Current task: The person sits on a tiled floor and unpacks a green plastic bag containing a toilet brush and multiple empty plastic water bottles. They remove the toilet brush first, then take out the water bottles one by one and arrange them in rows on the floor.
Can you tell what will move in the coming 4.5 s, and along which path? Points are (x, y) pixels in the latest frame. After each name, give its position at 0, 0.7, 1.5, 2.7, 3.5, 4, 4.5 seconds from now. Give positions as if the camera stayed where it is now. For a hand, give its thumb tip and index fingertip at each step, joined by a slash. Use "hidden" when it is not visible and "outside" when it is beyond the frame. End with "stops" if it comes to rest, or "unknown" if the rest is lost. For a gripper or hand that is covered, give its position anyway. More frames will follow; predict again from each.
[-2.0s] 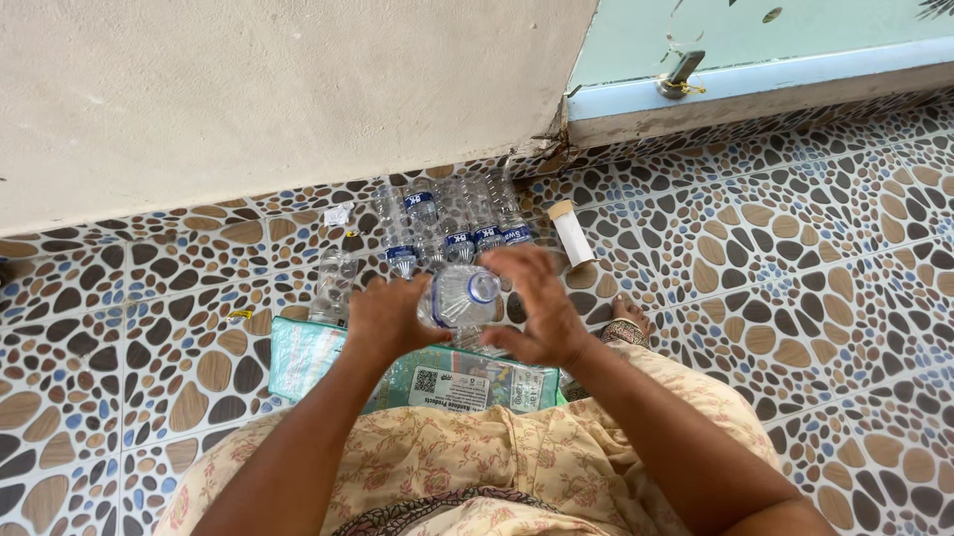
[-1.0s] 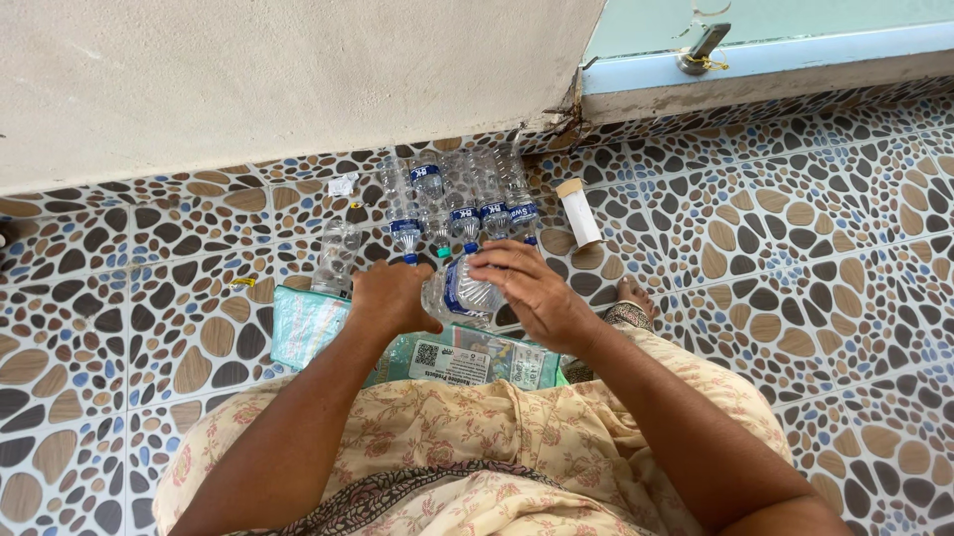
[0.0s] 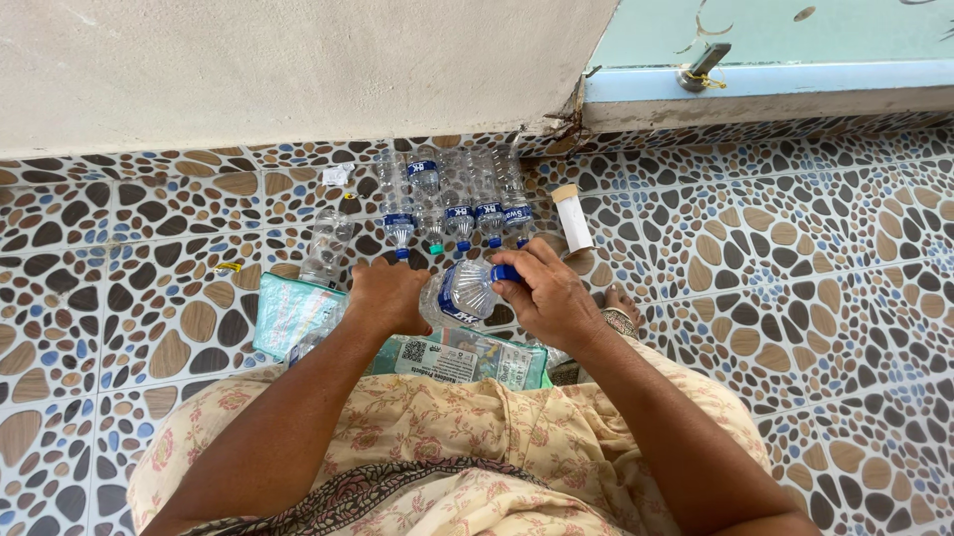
clear BHK bottle with blue cap: (461, 293) (467, 300) (464, 305) (463, 242) (448, 267) (449, 265) (438, 251)
left hand: (428, 339)/(421, 284) (430, 355)/(410, 312) (429, 358)/(401, 327) (451, 306)/(422, 261) (452, 303)/(411, 279) (452, 301)/(420, 275) (443, 295)/(410, 266)
right hand: (496, 288)/(497, 262) (534, 277)/(517, 264) (518, 292)/(513, 267) (618, 255)/(629, 257) (646, 275)/(653, 276) (632, 301)/(625, 296) (618, 303)/(619, 292)

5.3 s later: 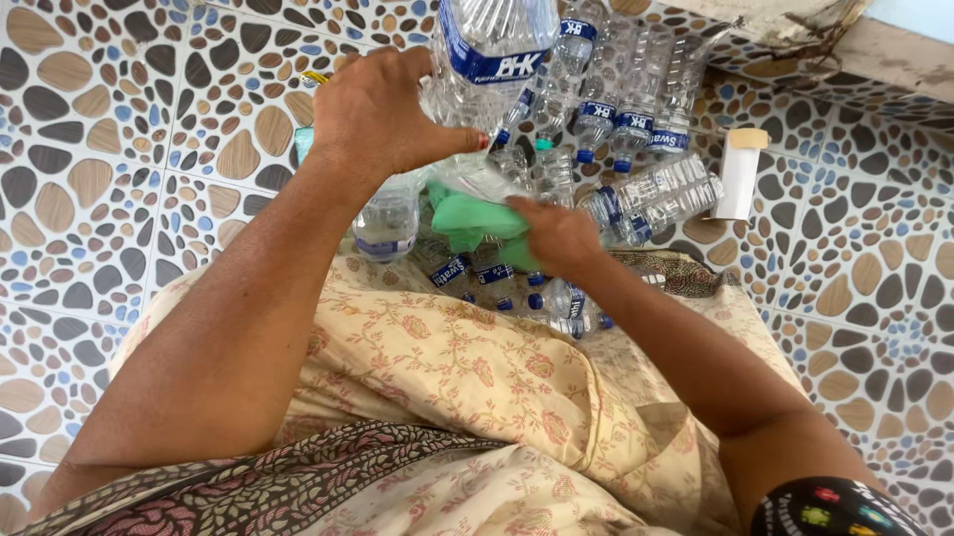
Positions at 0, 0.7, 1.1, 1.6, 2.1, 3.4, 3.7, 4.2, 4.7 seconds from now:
clear BHK bottle with blue cap: (489, 57) (524, 58) (526, 48) outside (514, 65) (470, 12) (533, 98) (570, 54) (617, 77)
teal printed shopping bag: (455, 182) (328, 168) stops
green plastic bag: (480, 223) (506, 233) stops
clear bottle with purple-blue label: (388, 220) (376, 226) (379, 214) (467, 216) (416, 211) (470, 193) (410, 202) (430, 162) (519, 84)
left hand: (480, 147)/(419, 72) (475, 169)/(431, 94) (477, 165)/(430, 100) (506, 131)/(478, 119) (486, 184)/(439, 139) (494, 129)/(427, 115) (480, 200)/(455, 133) (463, 170)/(448, 107) (466, 142)/(452, 89)
right hand: (538, 233)/(521, 213) (500, 276)/(495, 270) (606, 219)/(580, 178) (634, 169)/(616, 122) (662, 162)/(635, 104) (544, 158)/(540, 109) (687, 104)/(671, 44) (640, 91)/(662, 71) (597, 162)/(597, 164)

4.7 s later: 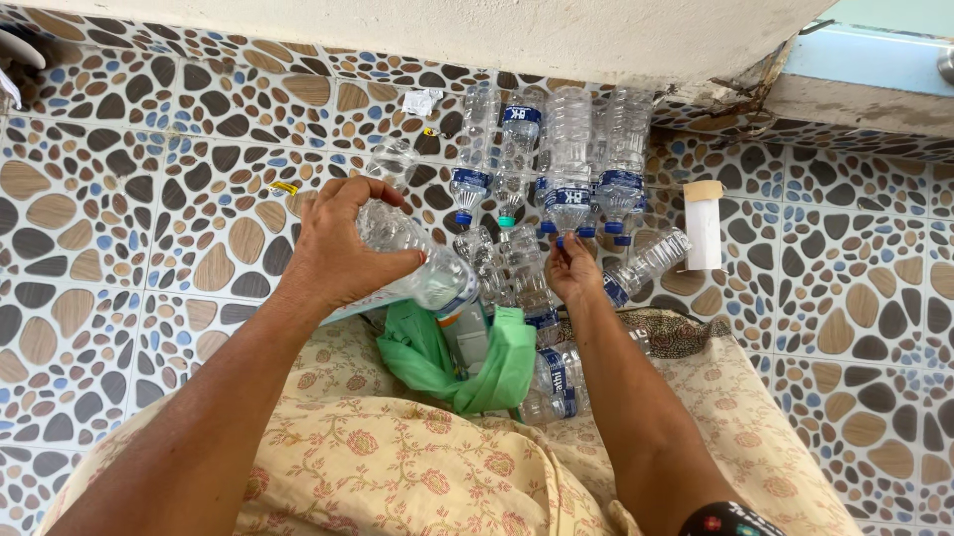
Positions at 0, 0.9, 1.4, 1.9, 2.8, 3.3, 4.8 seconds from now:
clear bottle with purple-blue label: (414, 256) (441, 179) (475, 169) (533, 151) (534, 139) stops
clear bottle with blue cap and label: (529, 275) hidden hidden hidden (519, 251) (469, 226) (494, 136)
left hand: (411, 261)/(393, 212) (402, 198)/(361, 180) (391, 198)/(322, 149) (426, 226)/(395, 189) (433, 226)/(400, 190) (434, 244)/(354, 171) (404, 209)/(337, 163)
right hand: (569, 232)/(570, 234) (561, 193)/(541, 190) (544, 239)/(535, 241) (538, 226)/(540, 226) (513, 285)/(553, 247) (452, 276)/(499, 221) (496, 203)/(496, 200)

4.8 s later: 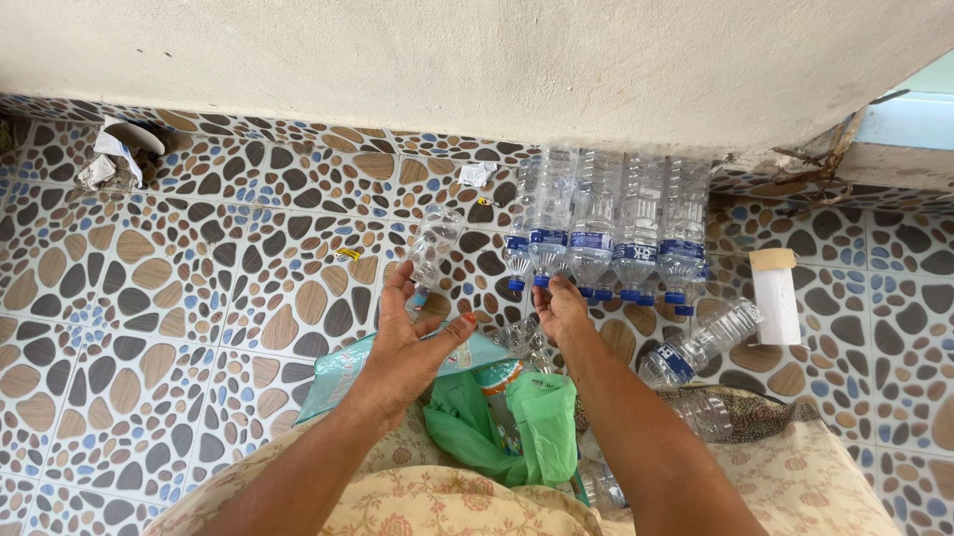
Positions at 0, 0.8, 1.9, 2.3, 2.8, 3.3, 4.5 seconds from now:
clear BHK bottle with blue cap: (701, 342) (719, 376) (673, 252) (555, 223) (558, 217) stops
clear bottle with blue cap and label: (529, 345) (529, 345) (529, 345) (529, 345) (529, 345) (529, 345) (565, 391)
left hand: (468, 317)/(405, 264) (435, 326)/(378, 276) (564, 346)/(540, 298) (559, 305)/(526, 258) (553, 292)/(528, 250) (546, 287)/(523, 242) (586, 348)/(551, 312)
right hand: (553, 279)/(553, 276) (747, 371)/(761, 365) (645, 313)/(706, 268) (546, 285)/(587, 239) (553, 277)/(585, 230) (559, 284)/(589, 235) (597, 420)/(589, 375)

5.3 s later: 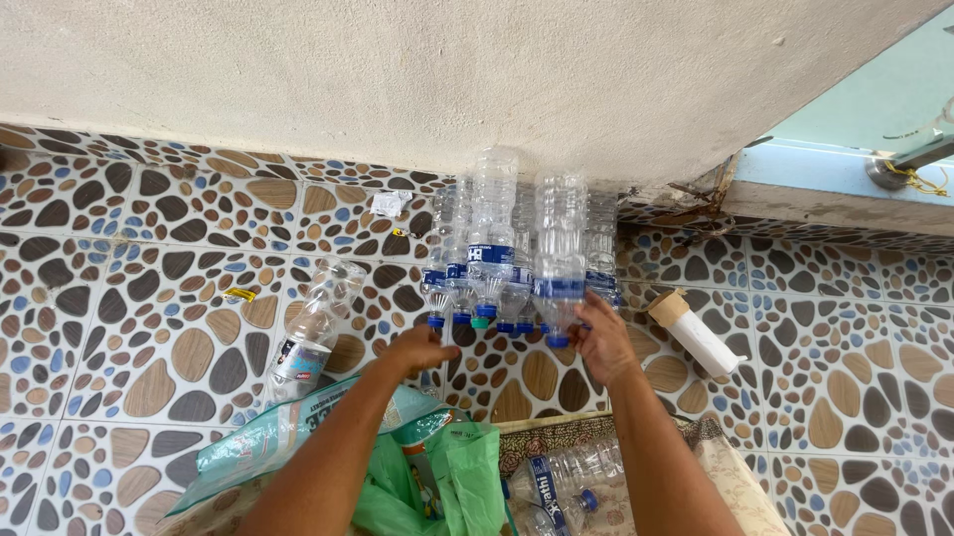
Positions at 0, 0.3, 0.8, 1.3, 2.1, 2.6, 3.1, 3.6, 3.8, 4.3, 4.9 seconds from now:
clear bottle with blue cap and label: (560, 256) (543, 231) (552, 222) (552, 222) (552, 222) (552, 222) (552, 222) (552, 222) (552, 222) hidden hidden
clear bottle with blue cap and label: hidden hidden (494, 429) (560, 295) (598, 241) (614, 234) stops
clear Swathi bottle with blue cap: (574, 471) (574, 471) (574, 471) (574, 471) (574, 471) (574, 471) (594, 432) (596, 317) (584, 285) (523, 222) (524, 218)
left hand: (462, 348)/(436, 347) (453, 396)/(414, 371) (488, 421)/(508, 376) (514, 286)/(492, 215) (412, 263)/(398, 251) (446, 326)/(443, 314) (441, 444)/(458, 432) (525, 396)/(531, 321) (526, 357)/(522, 297) (530, 279)/(491, 234) (479, 253)/(446, 231)
right hand: (573, 306)/(577, 290) (559, 271)/(567, 264) (588, 317)/(581, 323) (675, 321)/(624, 306) (602, 301)/(607, 298) (654, 331)/(651, 332) (647, 456)/(622, 390) (642, 325)/(677, 233) (606, 280)/(690, 233) (533, 268)/(546, 234) (608, 300)/(593, 281)

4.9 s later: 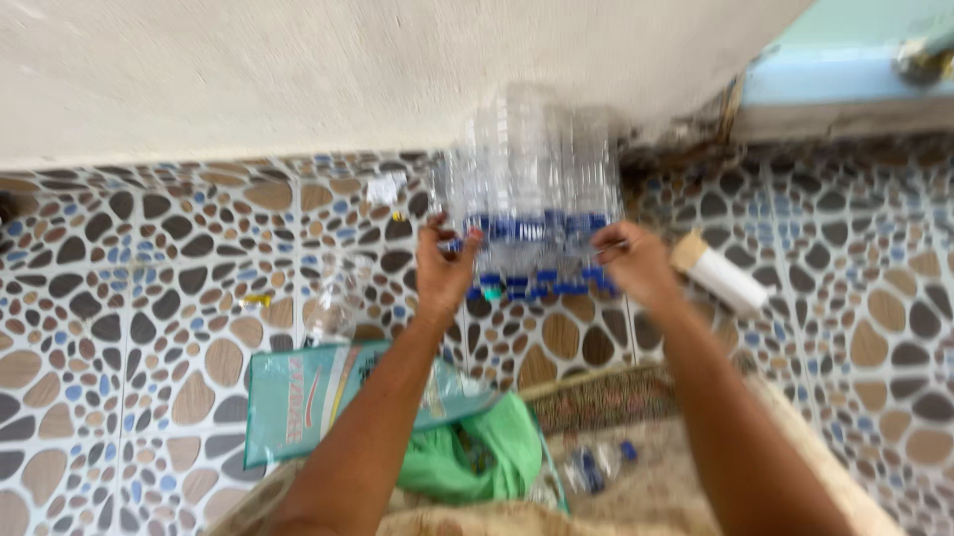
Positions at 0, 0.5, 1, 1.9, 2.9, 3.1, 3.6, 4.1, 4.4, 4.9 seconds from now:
teal printed shopping bag: (343, 399) (343, 399) (354, 393) (355, 380) (405, 362) stops
green plastic bag: (474, 454) (474, 454) (489, 470) (493, 442) stops
clear bottle with blue cap and label: (589, 466) (593, 454) (666, 446) (581, 170) (570, 163) (570, 163) (570, 163) (570, 163) hidden hidden
large clear bottle with light-blue cap: (337, 301) (337, 301) (337, 301) (337, 301) (338, 269) (216, 250) (489, 202) (553, 173) (569, 158) (591, 174)
left hand: (476, 234)/(442, 217) (417, 287)/(409, 295) (472, 459)/(501, 417) (452, 379)/(463, 362) (369, 301)/(318, 284) (267, 237)/(229, 248) (495, 235)/(485, 206) (410, 212)/(405, 207) (414, 211)/(408, 205) (446, 277)/(413, 235)
right hand: (610, 262)/(594, 246) (625, 465)/(599, 419) (722, 384)/(692, 360) (601, 245)/(601, 228) (674, 210)/(688, 206) (631, 233)/(639, 228) (500, 289)/(547, 198) (541, 206)/(588, 149) (572, 175)/(620, 125) (674, 283)/(683, 285)

